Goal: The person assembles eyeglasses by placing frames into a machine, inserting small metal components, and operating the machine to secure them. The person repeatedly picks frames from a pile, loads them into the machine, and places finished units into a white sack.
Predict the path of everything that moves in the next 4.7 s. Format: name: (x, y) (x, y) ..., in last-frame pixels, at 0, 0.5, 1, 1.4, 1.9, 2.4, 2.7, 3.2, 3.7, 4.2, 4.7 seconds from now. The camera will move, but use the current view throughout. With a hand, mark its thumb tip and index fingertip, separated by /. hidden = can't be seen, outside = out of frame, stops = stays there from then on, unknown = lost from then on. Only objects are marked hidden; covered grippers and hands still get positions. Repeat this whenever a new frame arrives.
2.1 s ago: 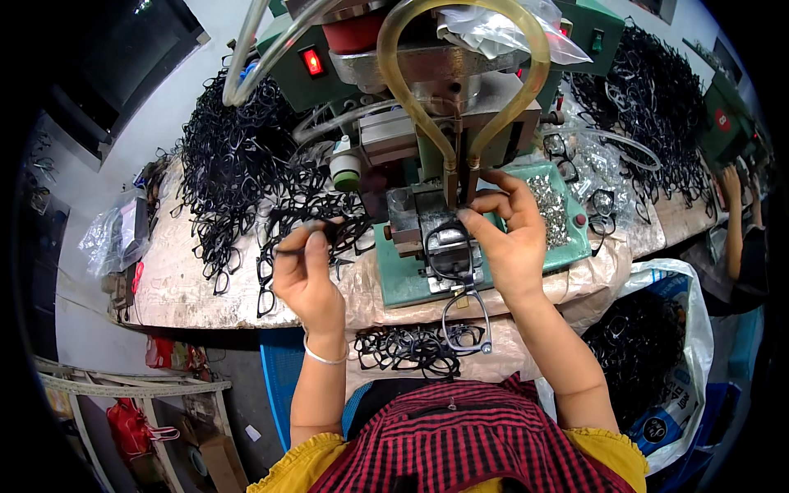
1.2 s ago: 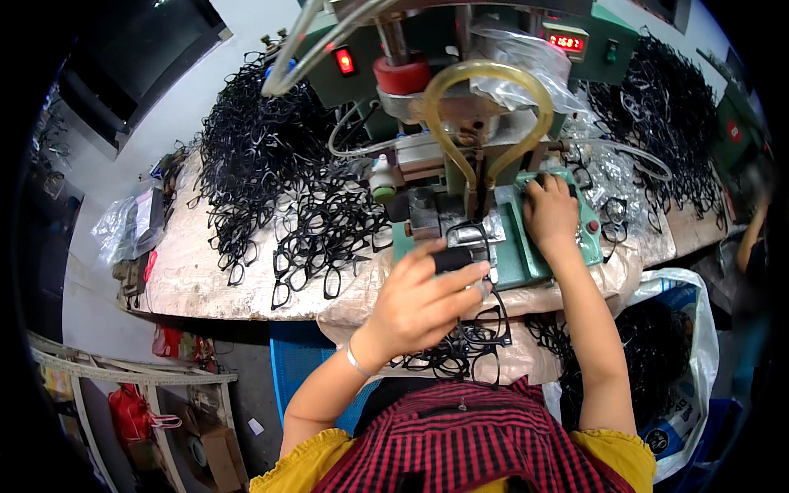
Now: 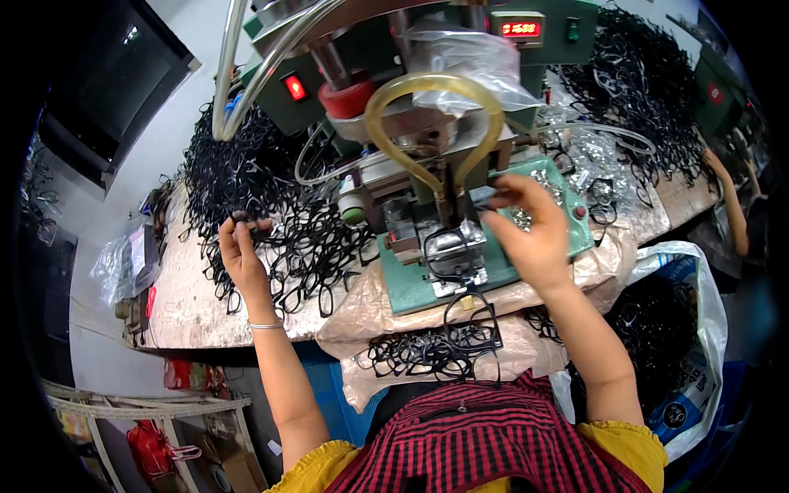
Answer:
black eyeglass frame: (250, 226) (260, 227) (463, 285) (462, 286) (462, 286) (462, 286) (462, 286) hidden hidden hidden hidden
black eyeglass frame: hidden hidden hidden hidden hidden (298, 229) (324, 257) (465, 286) (468, 285) (478, 283) (478, 283)
left hand: (248, 227)/(250, 216) (259, 229)/(261, 222) (475, 265)/(489, 284) (415, 373)/(438, 367) (261, 283)/(263, 266) (305, 233)/(300, 220) (321, 251)/(323, 241) (460, 305)/(473, 289) (451, 312)/(456, 298) (271, 286)/(265, 276) (306, 265)/(301, 256)
right hand: (493, 219)/(497, 188) (457, 233)/(470, 185) (533, 220)/(538, 207) (559, 191)/(559, 181) (528, 199)/(527, 189) (511, 228)/(511, 214) (471, 217)/(485, 182) (520, 211)/(522, 195) (534, 198)/(538, 185) (542, 181)/(540, 174) (550, 230)/(547, 220)

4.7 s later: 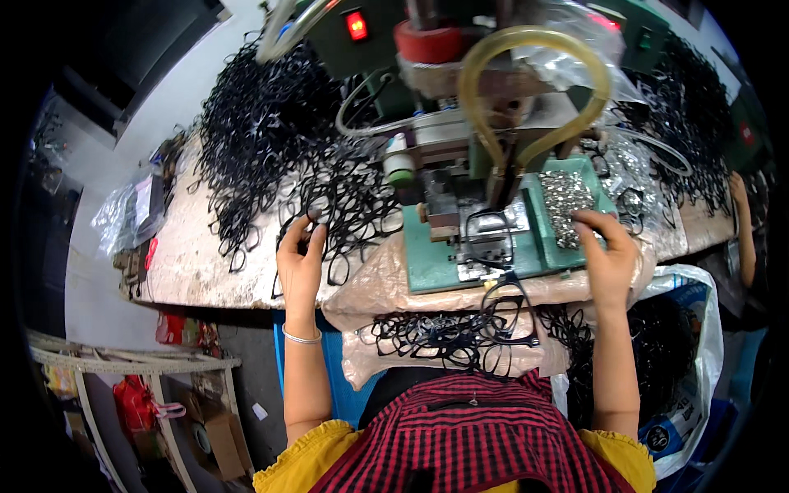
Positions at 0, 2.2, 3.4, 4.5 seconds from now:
black eyeglass frame: (306, 234) (499, 275) (499, 275) hidden
black eyeglass frame: hidden (277, 266) (332, 244) (333, 197)
left hand: (319, 231)/(314, 221) (250, 280)/(247, 269) (315, 221)/(333, 224) (331, 178)/(364, 161)
right hand: (581, 228)/(579, 217) (609, 207)/(605, 197) (512, 199)/(527, 167) (501, 207)/(519, 154)

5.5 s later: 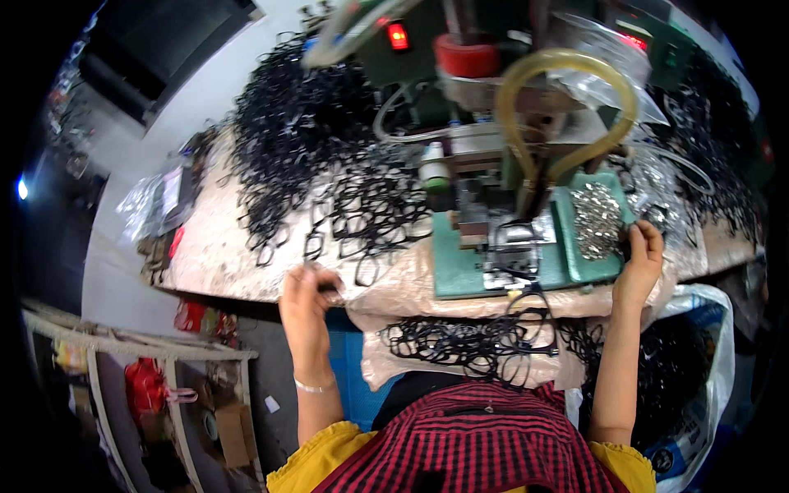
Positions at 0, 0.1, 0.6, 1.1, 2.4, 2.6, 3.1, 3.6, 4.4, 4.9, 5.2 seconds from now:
black eyeglass frame: hidden hidden hidden (365, 234) (392, 218) (374, 232) (396, 161) (523, 277) (522, 285) stops
black eyeglass frame: hidden hidden hidden hidden hidden hidden hidden hidden hidden (337, 189) (393, 243)
left hand: (309, 272)/(318, 264) (281, 234)/(283, 227) (320, 204)/(318, 198) (361, 225)/(361, 225) (373, 230)/(381, 203) (348, 253)/(356, 221) (397, 186)/(408, 163) (515, 300)/(528, 290) (345, 190)/(347, 170) (352, 184)/(350, 186) (376, 218)/(388, 221)
right hand: (636, 228)/(635, 222) (618, 210)/(618, 201) (636, 266)/(636, 259) (548, 214)/(549, 203) (534, 215)/(537, 203) (527, 215)/(530, 202) (537, 217)/(548, 164) (587, 228)/(590, 214) (588, 204)/(590, 196) (590, 243)/(591, 227) (536, 214)/(554, 176)

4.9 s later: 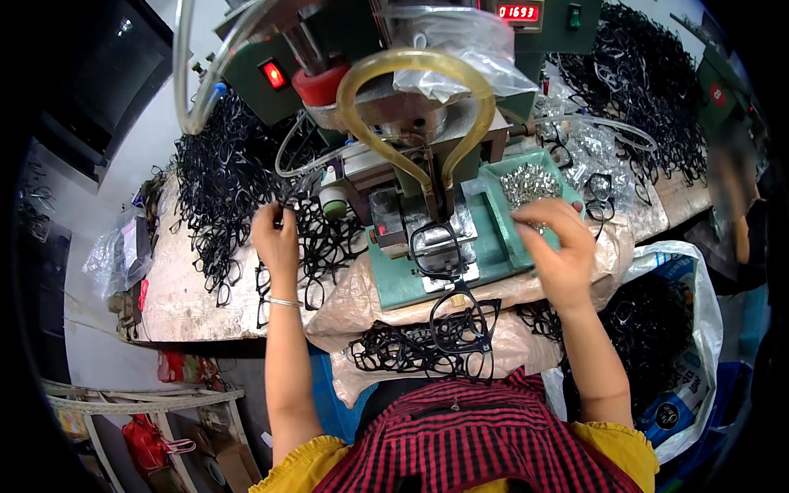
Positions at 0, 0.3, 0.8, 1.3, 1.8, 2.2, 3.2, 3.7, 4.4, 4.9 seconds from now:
black eyeglass frame: (279, 217) (337, 261) (455, 314) (459, 280) (447, 282) (447, 282) hidden hidden hidden hidden
black eyeglass frame: hidden hidden hidden hidden hidden (269, 238) (285, 210) (283, 206) (273, 252) (343, 260)
left hand: (290, 210)/(289, 212) (315, 240)/(326, 241) (442, 282)/(460, 291) (452, 283)/(476, 302) (261, 242)/(264, 224) (274, 242)/(273, 221) (290, 226)/(288, 201) (289, 224)/(287, 196) (289, 248)/(284, 215) (367, 271)/(357, 261)
right hand: (525, 229)/(522, 213) (460, 210)/(475, 169) (487, 216)/(489, 182) (540, 200)/(542, 194) (524, 194)/(524, 184) (524, 240)/(532, 207) (482, 169)/(481, 161) (531, 198)/(533, 194) (455, 211)/(468, 175) (452, 234)/(469, 177)

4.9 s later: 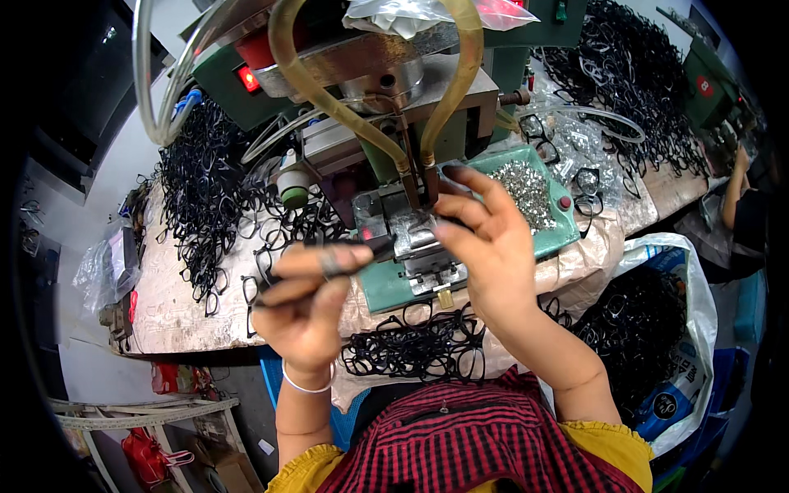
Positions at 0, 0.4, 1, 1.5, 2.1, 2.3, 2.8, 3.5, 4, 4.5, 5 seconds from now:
black eyeglass frame: (323, 271) (434, 286) (438, 291) (438, 291) (438, 291) (438, 291) hidden hidden hidden hidden hidden
black eyeglass frame: hidden hidden hidden hidden (245, 260) (269, 259) (441, 285) (440, 287) (440, 287) (440, 287) hidden
black eyeglass frame: hidden hidden hidden hidden hidden hidden hidden hidden hidden (296, 257) (445, 280)
left hand: (349, 281)/(338, 271) (438, 303)/(446, 294) (248, 298)/(240, 292) (167, 275)/(168, 275) (246, 254)/(251, 255) (272, 252)/(277, 242) (445, 304)/(450, 290) (270, 244)/(269, 237) (286, 268)/(280, 259) (299, 268)/(302, 270) (489, 344)/(458, 337)
right hand: (437, 237)/(453, 178) (525, 201)/(528, 194) (552, 190)/(549, 180) (545, 211)/(546, 204) (447, 208)/(455, 180) (436, 212)/(448, 173) (548, 212)/(556, 189) (520, 190)/(519, 180) (561, 243)/(560, 232) (444, 210)/(457, 170) (501, 204)/(502, 186)

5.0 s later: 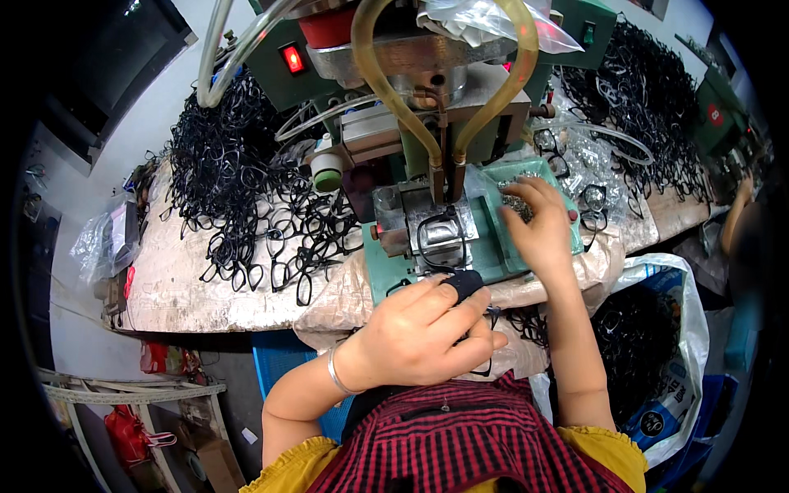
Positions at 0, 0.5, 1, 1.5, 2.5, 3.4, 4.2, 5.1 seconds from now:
black eyeglass frame: hidden hidden hidden (262, 218) (356, 282) (451, 276) (449, 283) (449, 283)
left hand: (496, 339)/(468, 330) (469, 342)/(451, 327) (272, 240)/(265, 233) (264, 215)/(265, 203) (324, 243)/(360, 232) (458, 261)/(474, 274) (280, 248)/(278, 242) (298, 236)/(298, 223)
right hand: (511, 211)/(514, 194) (522, 198)/(522, 191) (518, 190)/(516, 180) (557, 253)/(556, 244) (447, 214)/(466, 176) (555, 229)/(562, 210) (536, 204)/(537, 196) (461, 213)/(478, 175)

